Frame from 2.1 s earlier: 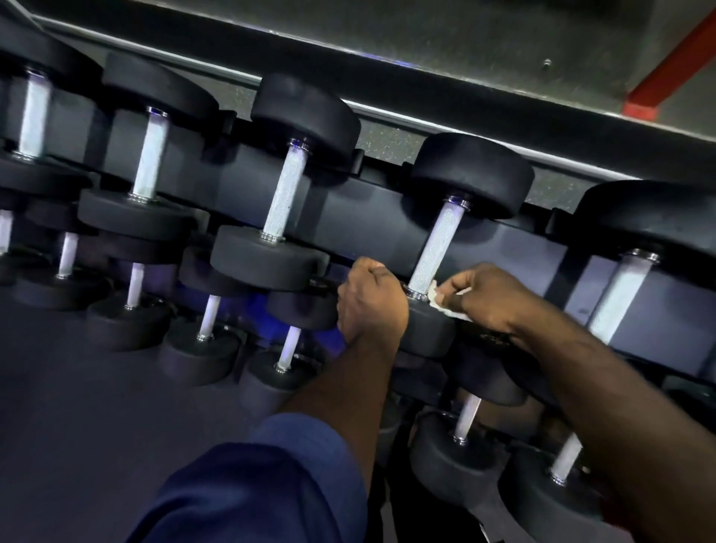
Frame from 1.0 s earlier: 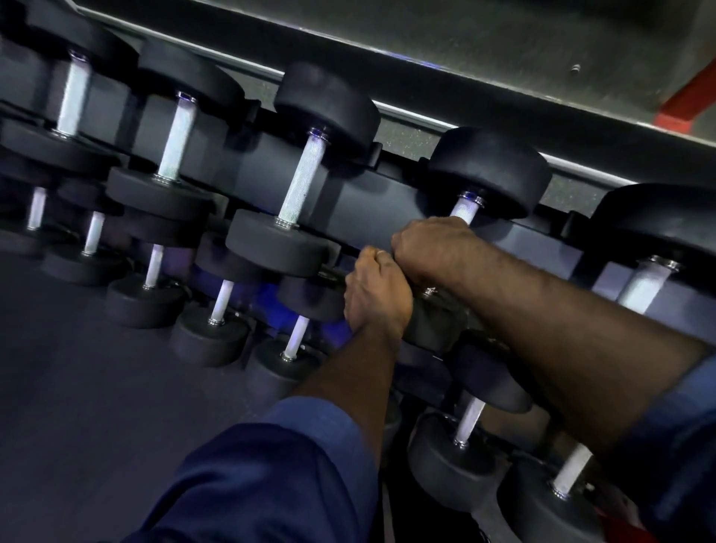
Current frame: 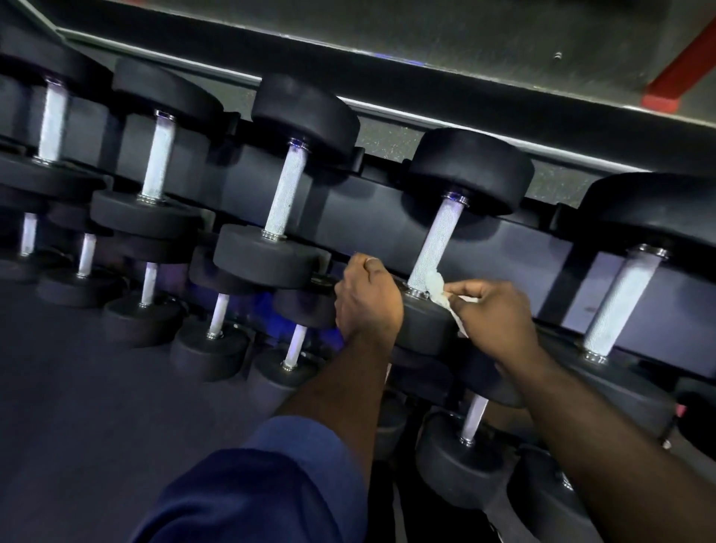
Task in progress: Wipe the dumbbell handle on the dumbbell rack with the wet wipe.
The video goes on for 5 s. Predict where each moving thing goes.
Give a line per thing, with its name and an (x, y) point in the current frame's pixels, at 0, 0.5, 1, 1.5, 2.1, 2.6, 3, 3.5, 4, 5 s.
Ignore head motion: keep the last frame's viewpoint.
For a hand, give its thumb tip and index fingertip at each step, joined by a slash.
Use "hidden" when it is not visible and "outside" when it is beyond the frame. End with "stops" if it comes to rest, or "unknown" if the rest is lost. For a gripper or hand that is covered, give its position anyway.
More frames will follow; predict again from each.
white wet wipe: (443, 298) (439, 297) (444, 300) (424, 228) (424, 228) (459, 209) (465, 222) (465, 211) (469, 221) (456, 206)
left hand: (366, 265)/(378, 261) (367, 267)/(379, 263) (366, 265)/(377, 260) (370, 266)/(380, 261) (377, 260)/(383, 264) (423, 240)/(421, 248) (425, 244)/(419, 257) stops
right hand: (445, 295)/(439, 290) (433, 303)/(418, 293) (434, 288)/(429, 288) (432, 239)/(431, 228) (436, 243)/(429, 229) (462, 214)/(466, 205) (469, 212)/(466, 215) (456, 208)/(447, 208) (464, 222)/(469, 208) (455, 221)/(459, 206)

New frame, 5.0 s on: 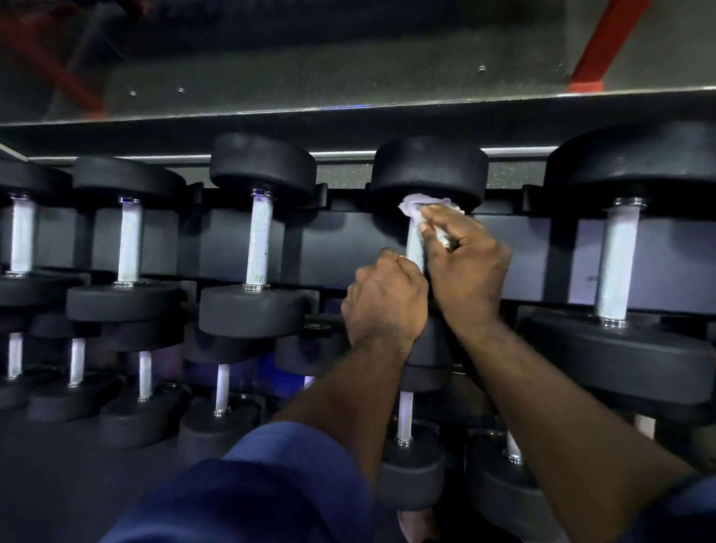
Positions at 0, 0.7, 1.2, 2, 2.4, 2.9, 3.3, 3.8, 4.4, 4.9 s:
white wet wipe: (425, 209) (417, 207) (431, 238) (436, 281) (435, 299) (435, 299) (415, 283) (411, 256) (405, 222) (394, 219)
left hand: (401, 255)/(402, 265) (402, 256)/(403, 267) (400, 254)/(400, 267) (393, 262)/(398, 269) (379, 270)/(390, 269) (374, 275)/(389, 275) (367, 260)/(377, 261) (364, 245)/(375, 263) (362, 244)/(376, 263) (367, 247)/(378, 266)
right hand: (429, 223)/(428, 209) (427, 251)/(410, 210) (430, 230)/(424, 224) (429, 292)/(423, 277) (437, 308)/(423, 309) (436, 313)/(425, 312) (424, 298)/(402, 284) (408, 302)/(396, 302) (431, 239)/(393, 218) (423, 241)/(391, 209)

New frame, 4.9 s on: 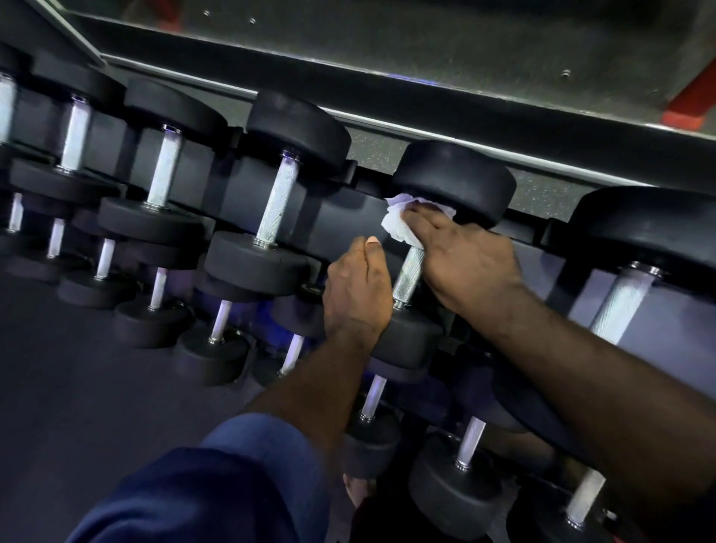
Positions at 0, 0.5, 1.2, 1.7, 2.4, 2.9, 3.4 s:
white wet wipe: (405, 218) (430, 224) (432, 269) (417, 298) (270, 231) (270, 227) (238, 226)
left hand: (370, 238)/(378, 258) (370, 239)/(380, 257) (374, 239)/(383, 256) (382, 241)/(383, 256) (226, 210)/(241, 209) (222, 204)/(238, 204) (221, 205)/(240, 208)
right hand: (426, 247)/(405, 207) (452, 262)/(444, 208) (435, 277)/(420, 276) (413, 275)/(410, 292) (256, 239)/(286, 246) (277, 249)/(266, 255) (231, 232)/(232, 224)

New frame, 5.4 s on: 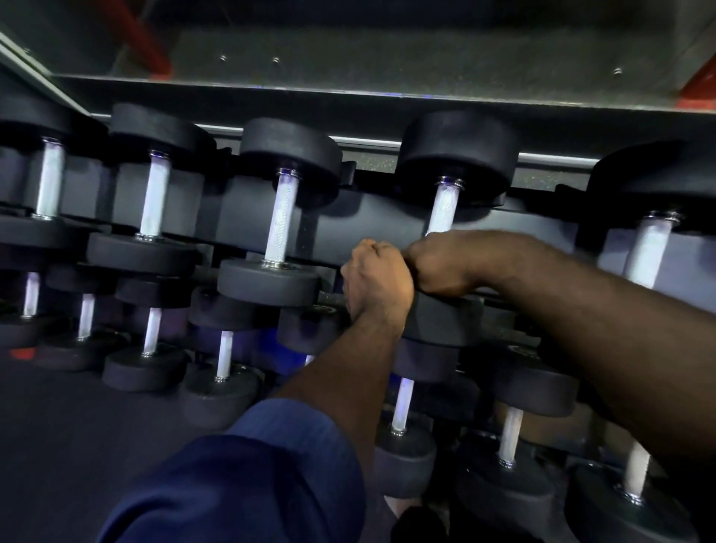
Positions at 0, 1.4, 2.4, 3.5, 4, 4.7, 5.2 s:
white wet wipe: hidden hidden (438, 209) (418, 200) (430, 211) (427, 197) (462, 198)
left hand: (373, 247)/(387, 249) (396, 239)/(398, 251) (399, 238)/(405, 253) (385, 238)/(395, 250) (389, 211)/(392, 232) (390, 214)/(396, 235) (392, 214)/(399, 236)
right hand: (421, 277)/(412, 276) (439, 273)/(426, 268) (460, 207)/(438, 189) (427, 210)/(411, 194) (430, 229)/(411, 222) (446, 210)/(415, 189) (483, 219)/(453, 188)

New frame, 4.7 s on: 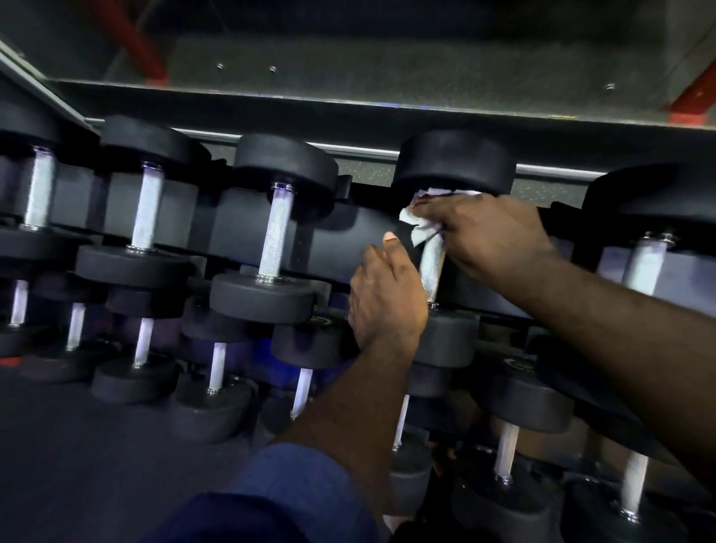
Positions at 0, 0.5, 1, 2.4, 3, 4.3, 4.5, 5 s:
white wet wipe: (424, 216) (459, 217) (466, 222) (457, 226) (427, 235) (281, 275) (286, 269) (282, 263)
left hand: (387, 233)/(392, 252) (389, 233)/(395, 254) (391, 233)/(397, 255) (391, 244)/(398, 258) (384, 246)/(387, 258) (226, 231)/(243, 237) (226, 229)/(244, 236) (221, 224)/(240, 233)
right hand: (443, 229)/(412, 207) (480, 239)/(451, 207) (460, 232)/(462, 221) (454, 227)/(448, 222) (431, 262)/(403, 248) (283, 281)/(274, 274) (294, 278)/(284, 281) (288, 283)/(282, 278)

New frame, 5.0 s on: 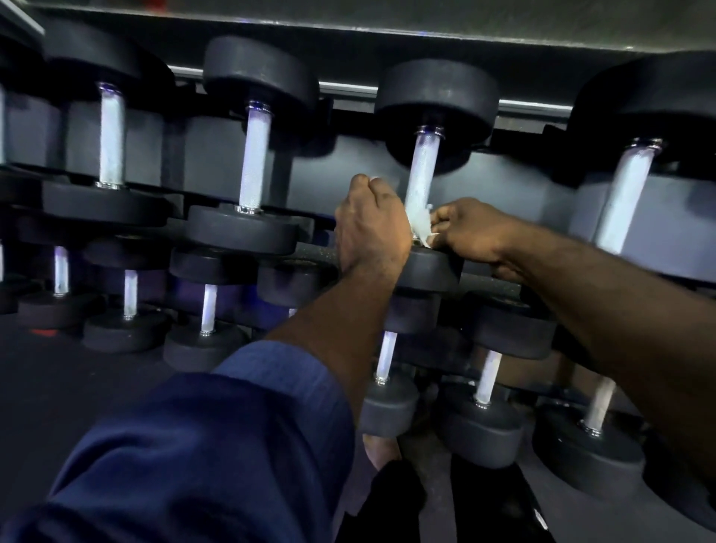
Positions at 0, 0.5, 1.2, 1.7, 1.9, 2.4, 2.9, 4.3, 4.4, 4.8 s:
white wet wipe: (421, 225) (406, 227) (382, 230) (376, 231) (397, 224) (452, 205) (423, 234) (427, 133) (438, 133) (462, 143)
left hand: (369, 179)/(381, 191) (348, 161)/(374, 181) (336, 228)/(336, 242) (331, 218)/(334, 236) (332, 214)/(335, 235) (333, 213)/(342, 226) (341, 192)/(348, 214) (340, 193)/(352, 210) stops
right hand: (430, 247)/(419, 241) (404, 223)/(397, 226) (409, 224)/(398, 227) (384, 225)/(385, 220) (386, 226)/(381, 226) (454, 198)/(453, 203) (434, 247)/(413, 241) (450, 155)/(446, 138) (451, 149)/(454, 139) (435, 158)/(445, 141)

